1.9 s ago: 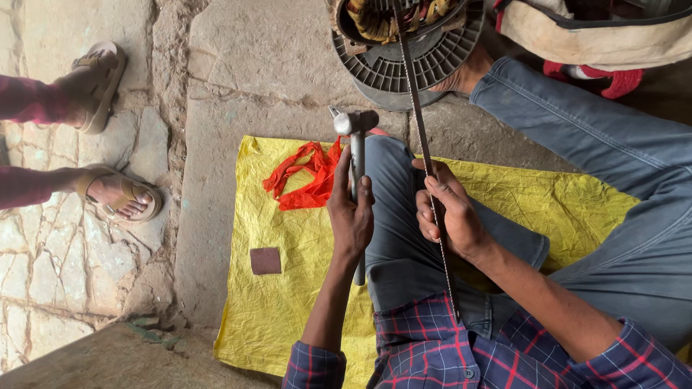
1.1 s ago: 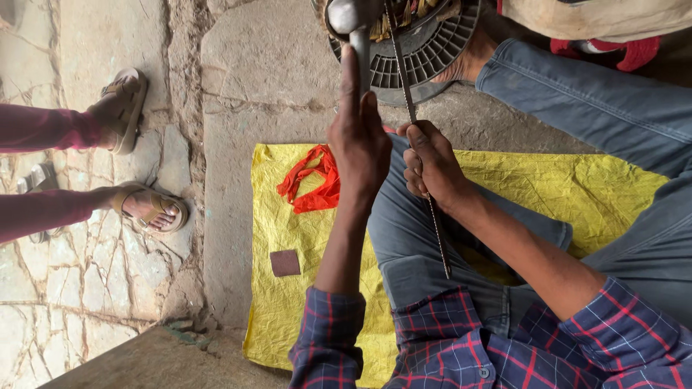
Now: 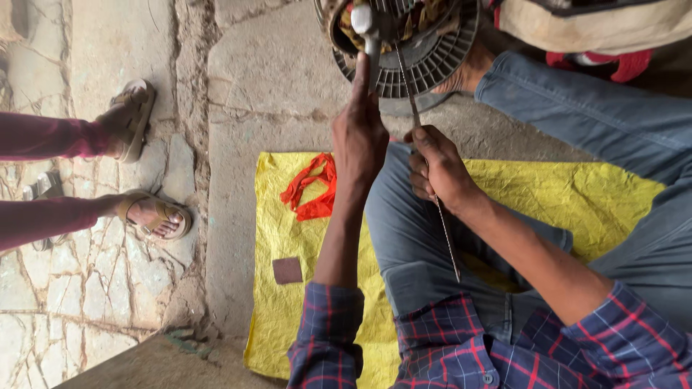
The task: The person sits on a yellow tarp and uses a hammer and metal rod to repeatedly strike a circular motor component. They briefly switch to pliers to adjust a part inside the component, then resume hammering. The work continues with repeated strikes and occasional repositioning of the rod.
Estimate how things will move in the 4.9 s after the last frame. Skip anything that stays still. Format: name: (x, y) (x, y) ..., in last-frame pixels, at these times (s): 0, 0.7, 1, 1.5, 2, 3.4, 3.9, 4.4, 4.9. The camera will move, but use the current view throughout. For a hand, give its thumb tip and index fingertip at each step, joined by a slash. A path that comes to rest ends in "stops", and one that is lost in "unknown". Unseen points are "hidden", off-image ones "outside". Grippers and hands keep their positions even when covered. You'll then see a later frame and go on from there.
steel hammer: (372, 56) (370, 52) (365, 56) (373, 59) (357, 121) (369, 63) (359, 91) (343, 81) (350, 60)
long hacksaw blade: (421, 135) (421, 124) (420, 124) (422, 127) (424, 145) (434, 162) (436, 166) (427, 147) (418, 134)
left hand: (375, 93)/(359, 50) (372, 95)/(356, 57) (369, 98)/(351, 58) (372, 108)/(356, 66) (364, 150)/(342, 117) (371, 104)/(355, 61) (363, 120)/(342, 81) (354, 125)/(327, 90) (361, 100)/(328, 67)
right hand: (420, 123)/(406, 141) (418, 123)/(409, 137) (417, 122)/(408, 138) (419, 124)/(411, 139) (419, 150)/(412, 153) (428, 166)/(423, 178) (434, 176)/(426, 190) (426, 149)/(416, 160) (413, 131)/(410, 143)

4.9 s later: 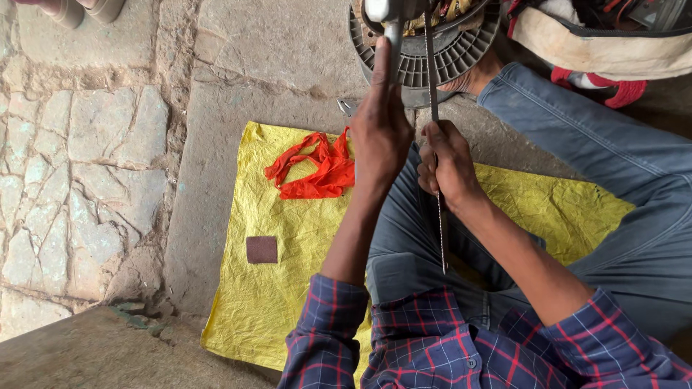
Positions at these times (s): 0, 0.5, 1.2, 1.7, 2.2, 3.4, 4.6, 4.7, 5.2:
steel hammer: (394, 43) (403, 43) (409, 35) (388, 143) (385, 115) (376, 68) (402, 40) (385, 38) (386, 78)
long hacksaw blade: (436, 130) (437, 125) (439, 123) (444, 141) (440, 144) (448, 146) (449, 142) (450, 140) (445, 136)
left hand: (392, 86)/(374, 44) (405, 88)/(390, 42) (407, 84)/(399, 30) (391, 161)/(380, 129) (389, 146)/(372, 110) (382, 97)/(362, 58) (403, 84)/(395, 37) (393, 75)/(376, 26) (388, 114)/(371, 72)
right hand: (433, 125)/(424, 138) (433, 112)/(425, 129) (436, 98)/(429, 113) (446, 145)/(431, 155) (435, 145)/(429, 161) (442, 150)/(438, 168) (444, 154)/(445, 169) stops

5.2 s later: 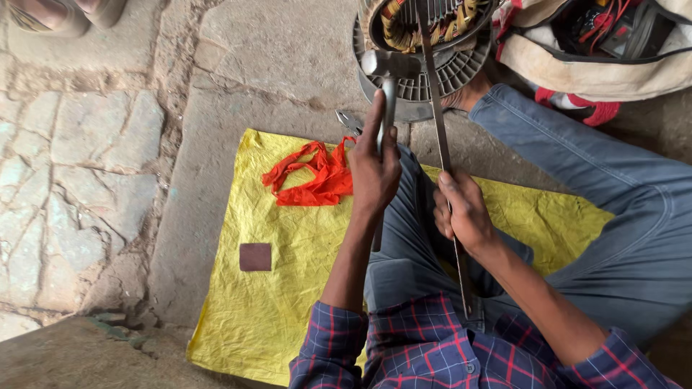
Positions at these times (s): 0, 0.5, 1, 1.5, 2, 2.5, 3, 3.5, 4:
steel hammer: (389, 99) (380, 67) (398, 61) (396, 55) (396, 56) (380, 154) (371, 140) (383, 97) (408, 59)
long hacksaw blade: (444, 157) (436, 151) (430, 144) (426, 141) (431, 148) (443, 170) (432, 155) (429, 161) (428, 160)
left hand: (390, 134)/(375, 93) (387, 113)/(361, 77) (401, 113)/(388, 67) (398, 108)/(375, 72) (405, 114)/(384, 62) (385, 172)/(372, 146) (375, 169)/(358, 133) (385, 135)/(371, 96) (399, 116)/(397, 81)
right hand: (446, 175)/(444, 191) (438, 153)/(429, 169) (429, 136)/(424, 152) (426, 128)/(417, 149) (427, 131)/(422, 148) (445, 169)/(434, 184) (430, 159)/(422, 176) (427, 167)/(422, 185) (425, 159)/(422, 179)

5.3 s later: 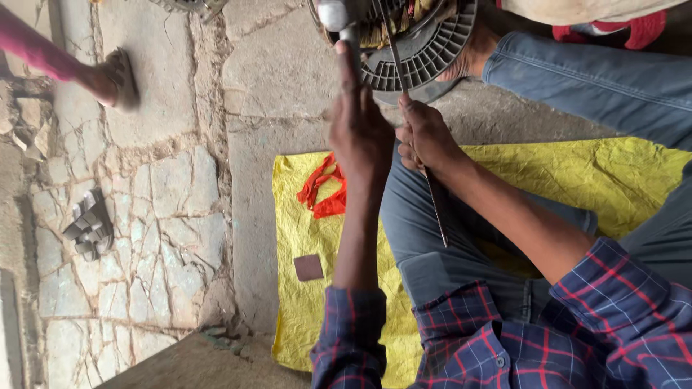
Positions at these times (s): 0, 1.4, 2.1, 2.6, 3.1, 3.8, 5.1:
steel hammer: (349, 45) (350, 66) (365, 57) (389, 166) (373, 175) (352, 227) (354, 229)
long hacksaw blade: (409, 110) (422, 126) (429, 147) (455, 164) (501, 246) (484, 224) (484, 224)
left hand: (363, 80)/(338, 45) (359, 112)/(340, 76) (373, 98)/(357, 57) (403, 180)/(377, 153) (391, 204)/(360, 175) (369, 234)/(350, 219) (370, 236)/(345, 227)
right hand: (407, 94)/(412, 122) (417, 133)/(424, 157) (427, 155)/(434, 177) (458, 183)/(467, 201) (518, 258)/(546, 238) (534, 189)/(561, 152) outside

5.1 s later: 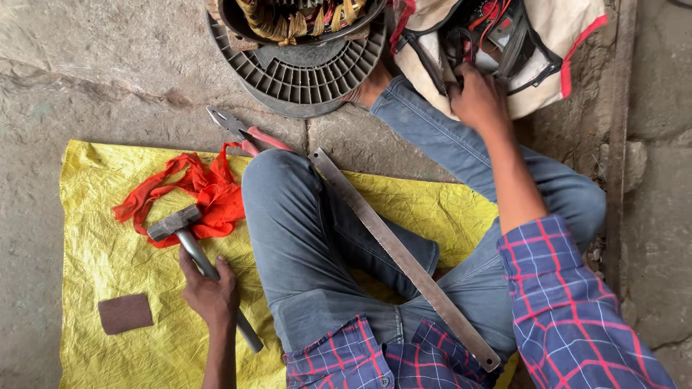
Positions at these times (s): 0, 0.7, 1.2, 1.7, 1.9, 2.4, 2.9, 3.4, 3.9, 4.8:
steel hammer: (196, 252) (186, 245) (183, 242) (184, 246) (187, 248) (185, 244) (189, 248) (181, 253) (233, 160) (269, 26)
pink-handled pliers: (244, 133) (244, 133) (261, 109) (394, 181) (383, 217) (367, 213) (341, 218) (341, 196) (323, 83) (296, 67)
left hand: (220, 261)/(182, 249) (212, 254)/(170, 240) (206, 252)/(165, 238) (208, 254)/(167, 239) (210, 254)/(171, 240) (210, 255)/(168, 241) (214, 254)/(173, 241) (202, 259)/(166, 244) (247, 189)/(210, 146) (262, 92)/(235, 21)
right hand: (451, 83)/(458, 68) (298, 154)/(287, 137) (296, 120)/(301, 112) (402, 158)/(409, 145) (388, 155)/(389, 160) (344, 169)/(345, 180) (378, 213)/(350, 220) (333, 213)/(339, 213) (316, 107)/(314, 115) (301, 92)/(299, 115)

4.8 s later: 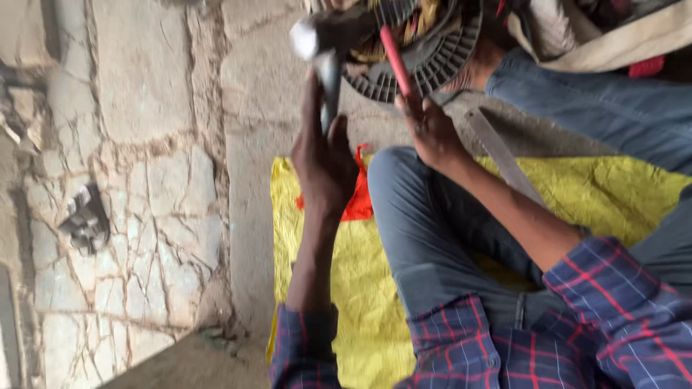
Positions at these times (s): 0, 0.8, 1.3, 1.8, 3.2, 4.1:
steel hammer: (330, 73) (360, 87) (302, 124) (319, 122) (386, 102) (370, 74)
pink-handled pliers: (402, 81) (408, 91) (402, 89) (403, 82) (422, 118) (412, 84)
left hand: (337, 120)/(303, 82) (367, 109)/(354, 115) (310, 163)/(318, 141) (336, 156)/(341, 164) (374, 120)/(358, 108) (373, 101)/(354, 97)
right hand: (399, 104)/(412, 122) (397, 110)/(405, 116) (403, 104)/(401, 118) (399, 106)/(407, 113) (409, 97)/(394, 100) (411, 91)/(412, 120)

